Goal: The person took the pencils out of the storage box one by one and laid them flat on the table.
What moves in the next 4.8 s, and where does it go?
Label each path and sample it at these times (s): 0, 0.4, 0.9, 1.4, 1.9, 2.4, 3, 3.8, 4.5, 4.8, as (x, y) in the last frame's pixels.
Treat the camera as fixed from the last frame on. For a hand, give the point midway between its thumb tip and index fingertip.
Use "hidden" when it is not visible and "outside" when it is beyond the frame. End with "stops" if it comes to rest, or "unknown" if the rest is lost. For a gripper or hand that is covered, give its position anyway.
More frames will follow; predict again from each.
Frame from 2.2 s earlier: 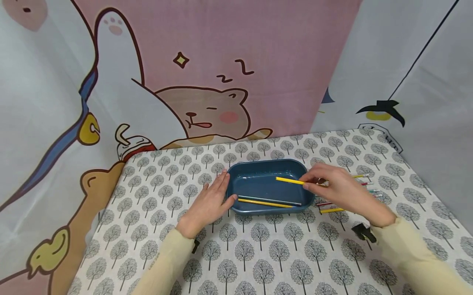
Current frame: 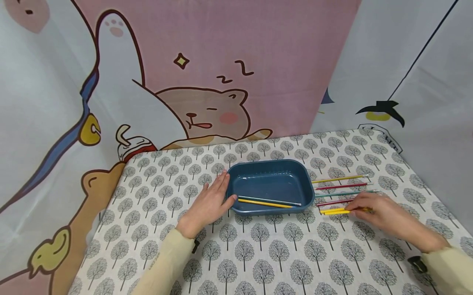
right hand: (355, 214) (354, 216) (352, 217) (352, 218) (352, 218) (351, 217) (350, 202) (319, 188) (282, 184) (271, 184)

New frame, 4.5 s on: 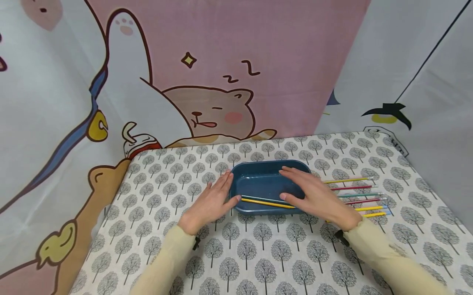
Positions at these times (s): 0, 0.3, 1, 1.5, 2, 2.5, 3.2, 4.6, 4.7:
teal pencil: (273, 201) (273, 201) (273, 201) (273, 201) (273, 201) (273, 201) (273, 200) (280, 184) (281, 183)
right hand: (285, 184) (275, 184) (262, 187) (260, 195) (263, 201) (265, 202) (266, 202) (272, 186) (273, 185)

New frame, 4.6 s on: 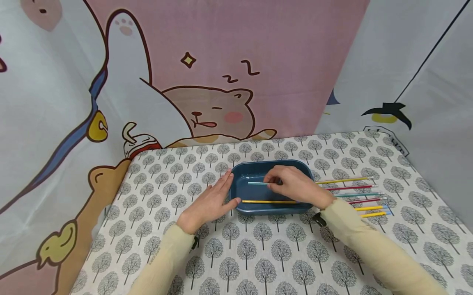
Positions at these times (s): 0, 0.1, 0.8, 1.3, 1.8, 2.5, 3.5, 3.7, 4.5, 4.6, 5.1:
teal pencil: (279, 184) (281, 183) (295, 183) (310, 185) (327, 190) (343, 199) (357, 215) (358, 216) (361, 222) stops
right hand: (271, 186) (273, 185) (289, 184) (304, 186) (323, 191) (340, 202) (351, 218) (352, 220) (354, 225) stops

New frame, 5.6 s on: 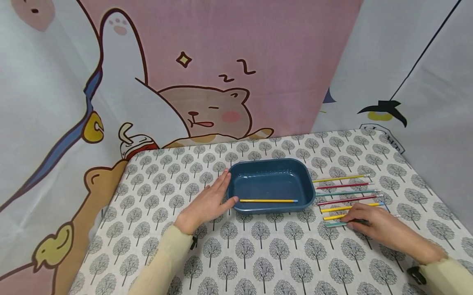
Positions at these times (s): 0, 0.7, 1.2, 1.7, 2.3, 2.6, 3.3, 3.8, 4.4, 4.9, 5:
right hand: (351, 225) (351, 226) (351, 226) (350, 227) (348, 212) (341, 201) (304, 187) (279, 186) (263, 187) (260, 193) (260, 195)

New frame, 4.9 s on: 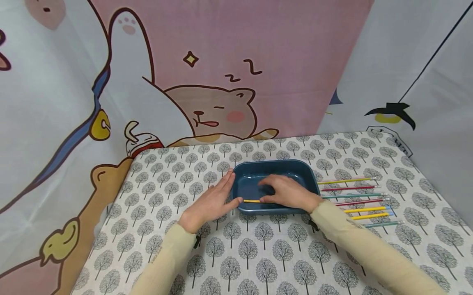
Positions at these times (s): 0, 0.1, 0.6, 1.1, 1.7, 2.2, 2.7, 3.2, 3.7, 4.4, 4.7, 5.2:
yellow pencil: (273, 202) (273, 202) (273, 202) (273, 201) (274, 198) (275, 195) (277, 189) (285, 181) (301, 181) (327, 191) (337, 198) (352, 214)
right hand: (264, 194) (264, 196) (266, 202) (267, 203) (269, 201) (270, 199) (271, 192) (282, 185) (298, 184) (325, 195) (335, 202) (350, 217)

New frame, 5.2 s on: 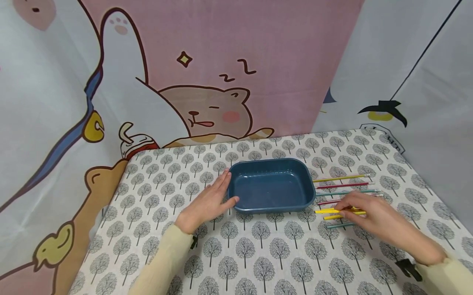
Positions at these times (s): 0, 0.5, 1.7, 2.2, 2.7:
yellow pencil: (347, 211) (353, 221) (360, 230) stops
right hand: (344, 214) (350, 225) (356, 234) stops

